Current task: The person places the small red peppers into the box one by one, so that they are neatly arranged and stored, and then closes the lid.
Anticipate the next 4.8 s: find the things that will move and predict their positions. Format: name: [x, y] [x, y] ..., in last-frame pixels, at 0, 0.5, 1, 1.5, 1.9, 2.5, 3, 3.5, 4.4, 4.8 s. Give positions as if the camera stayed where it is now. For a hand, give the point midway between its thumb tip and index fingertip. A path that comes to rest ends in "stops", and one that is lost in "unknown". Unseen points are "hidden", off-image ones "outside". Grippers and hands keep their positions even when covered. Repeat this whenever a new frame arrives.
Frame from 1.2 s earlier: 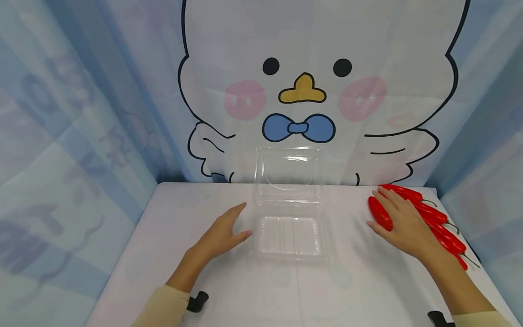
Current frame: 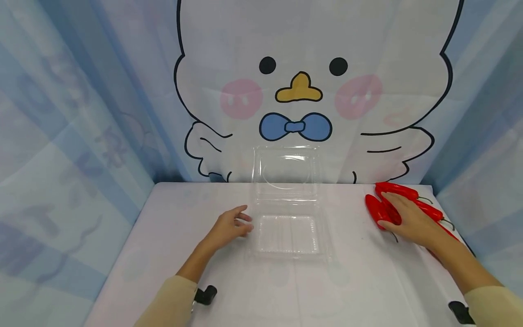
right hand: [381, 211] [383, 210] [379, 212] [376, 213] [375, 215] stops

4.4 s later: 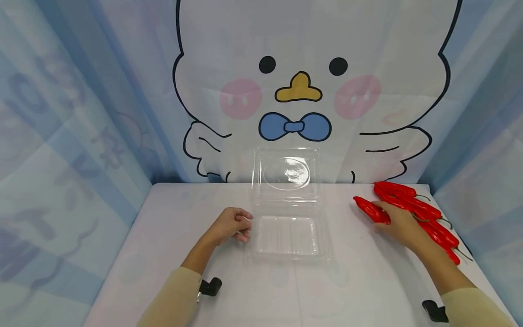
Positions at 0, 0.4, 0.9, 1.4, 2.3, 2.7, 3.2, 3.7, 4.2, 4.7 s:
small red pepper: [373, 211] [369, 208] [360, 202] [345, 199] [318, 201] [307, 204] [297, 208] [290, 212] [287, 212] [284, 217]
right hand: [373, 216] [371, 214] [362, 207] [349, 204] [324, 204] [313, 207] [303, 209] [296, 212] [294, 213] [292, 218]

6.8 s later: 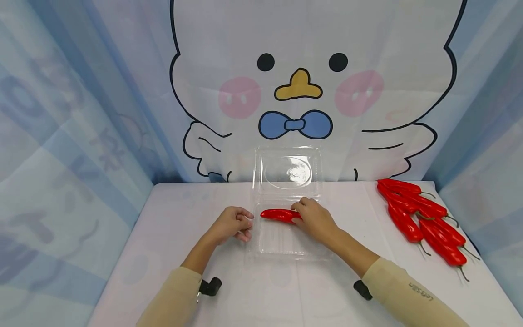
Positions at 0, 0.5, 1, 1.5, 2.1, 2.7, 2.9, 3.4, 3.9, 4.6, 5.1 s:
right hand: [294, 215] [297, 214] [305, 210] [324, 204] [361, 204] [396, 209] [401, 212] [404, 219] [403, 222] stops

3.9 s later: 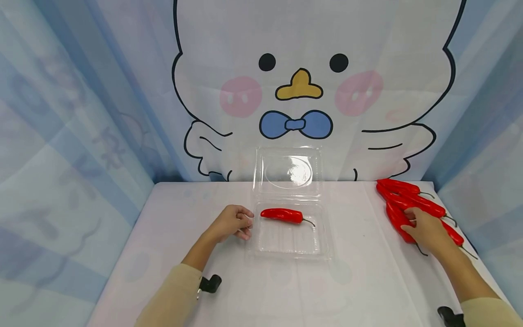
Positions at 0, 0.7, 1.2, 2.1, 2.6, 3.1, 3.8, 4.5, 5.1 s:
small red pepper: [401, 223] [398, 223] [399, 224] [399, 223] [396, 214] [381, 206] [348, 203] [323, 206] [304, 208]
right hand: [402, 222] [401, 223] [400, 223] [401, 222] [395, 216] [382, 209] [352, 208] [328, 209] [310, 211]

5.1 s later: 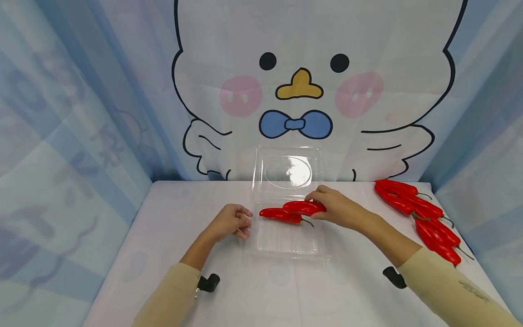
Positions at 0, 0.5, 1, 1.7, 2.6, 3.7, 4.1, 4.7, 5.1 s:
small red pepper: [304, 208] [293, 213] [286, 217] [281, 223] [279, 226] stops
right hand: [309, 211] [298, 213] [291, 219] [285, 223] [283, 225] [284, 226] [292, 223] [324, 214] [350, 213]

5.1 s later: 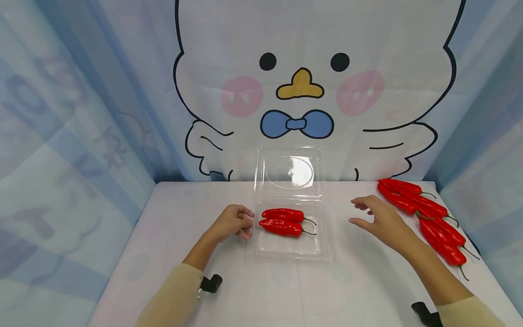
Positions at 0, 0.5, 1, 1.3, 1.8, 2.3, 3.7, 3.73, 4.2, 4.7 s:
small red pepper: [444, 245] [444, 245] [444, 245] [444, 245] [444, 245] [437, 244] [431, 242] [431, 242] [430, 243] [427, 236]
right hand: [352, 213] [391, 216] [422, 223] [435, 232] [441, 241] [441, 244] [432, 246] [432, 246] [431, 245] [427, 238]

